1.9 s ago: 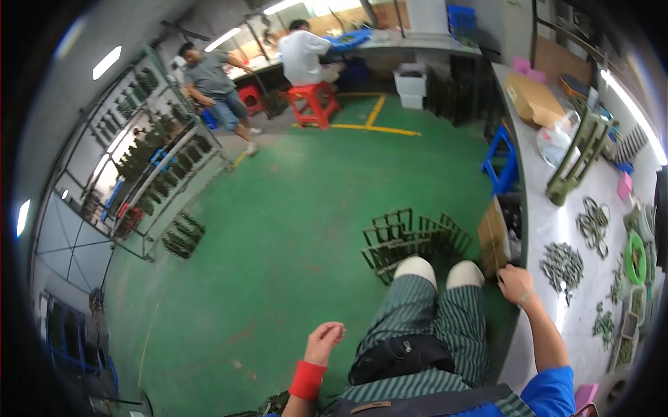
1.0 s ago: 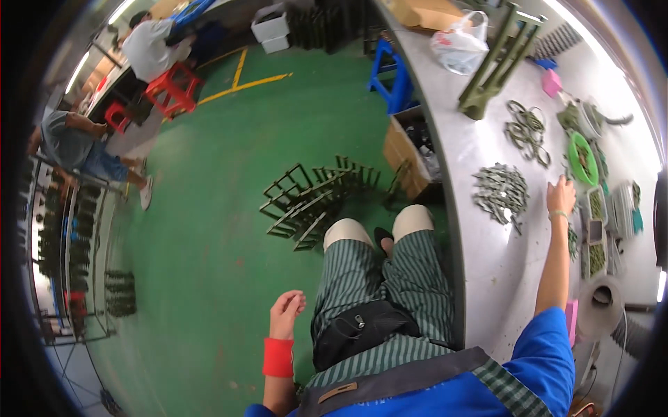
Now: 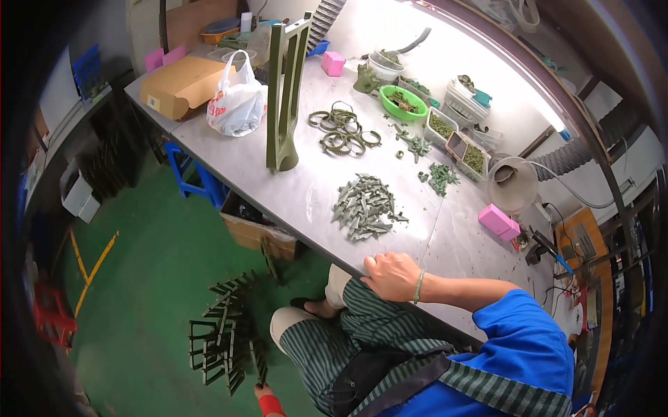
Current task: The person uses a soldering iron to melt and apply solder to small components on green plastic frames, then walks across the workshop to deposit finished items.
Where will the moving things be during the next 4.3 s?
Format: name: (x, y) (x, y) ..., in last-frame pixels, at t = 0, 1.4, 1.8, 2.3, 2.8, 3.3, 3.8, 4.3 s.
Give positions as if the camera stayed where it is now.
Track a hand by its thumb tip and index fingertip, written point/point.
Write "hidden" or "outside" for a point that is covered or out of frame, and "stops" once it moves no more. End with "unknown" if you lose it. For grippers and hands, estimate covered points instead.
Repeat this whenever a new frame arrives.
olive green plastic frame: (286, 99) (296, 244) (286, 309) (470, 248) (486, 280) (487, 267) (487, 279) (487, 279)
left hand: (261, 384)/(257, 384) (238, 353)/(241, 319) (214, 403)/(248, 327) (485, 324)/(486, 297) (503, 325)/(491, 310) (504, 309)/(498, 297) (459, 172)/(458, 170) (456, 165)/(455, 166)
right hand: (364, 281)/(377, 270) (336, 211)/(326, 225) (299, 255)/(296, 273) (496, 295)/(471, 282) (557, 275)/(549, 276) (561, 258)/(554, 257) (569, 265)/(565, 262) (569, 274)/(566, 269)

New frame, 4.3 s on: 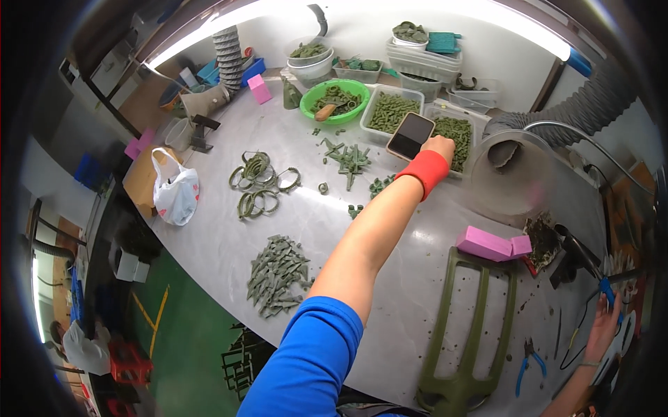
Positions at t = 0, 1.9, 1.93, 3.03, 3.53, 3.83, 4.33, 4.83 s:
blue-handled soldering iron: (600, 279) (599, 302) (599, 301) (535, 407) (522, 408) (517, 399) outside outside
small green pellet: hidden hidden hidden hidden hidden hidden (402, 356) (422, 359)
left hand: (442, 154)/(442, 154) (402, 323)/(404, 320) (401, 323)/(404, 319) (372, 326)/(375, 323) (357, 333)/(359, 321) (347, 320)/(348, 314) (395, 356)/(398, 352) (418, 359)/(420, 354)
right hand: (618, 303)/(616, 291) (612, 328)/(611, 314) (611, 329)/(611, 315) outside/(541, 408) outside/(527, 416) (522, 414)/(519, 401) outside outside

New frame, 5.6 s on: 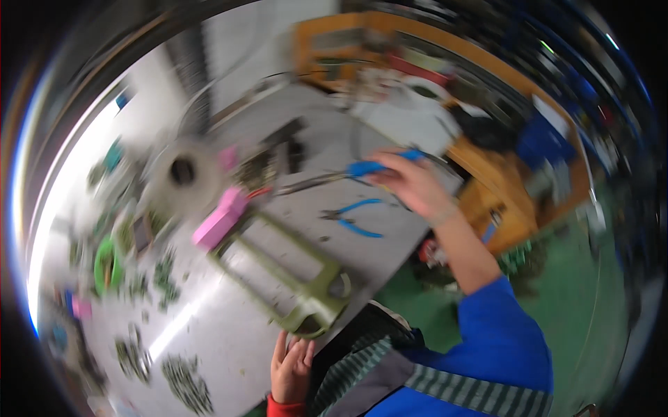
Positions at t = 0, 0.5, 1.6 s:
blue-handled soldering iron: (348, 172) (365, 170) (346, 157)
left hand: (295, 347)/(288, 325) (258, 338)/(249, 324) (224, 284)/(224, 283)
right hand: (388, 157)/(376, 153) (376, 162)/(367, 165) (377, 144)/(368, 144)

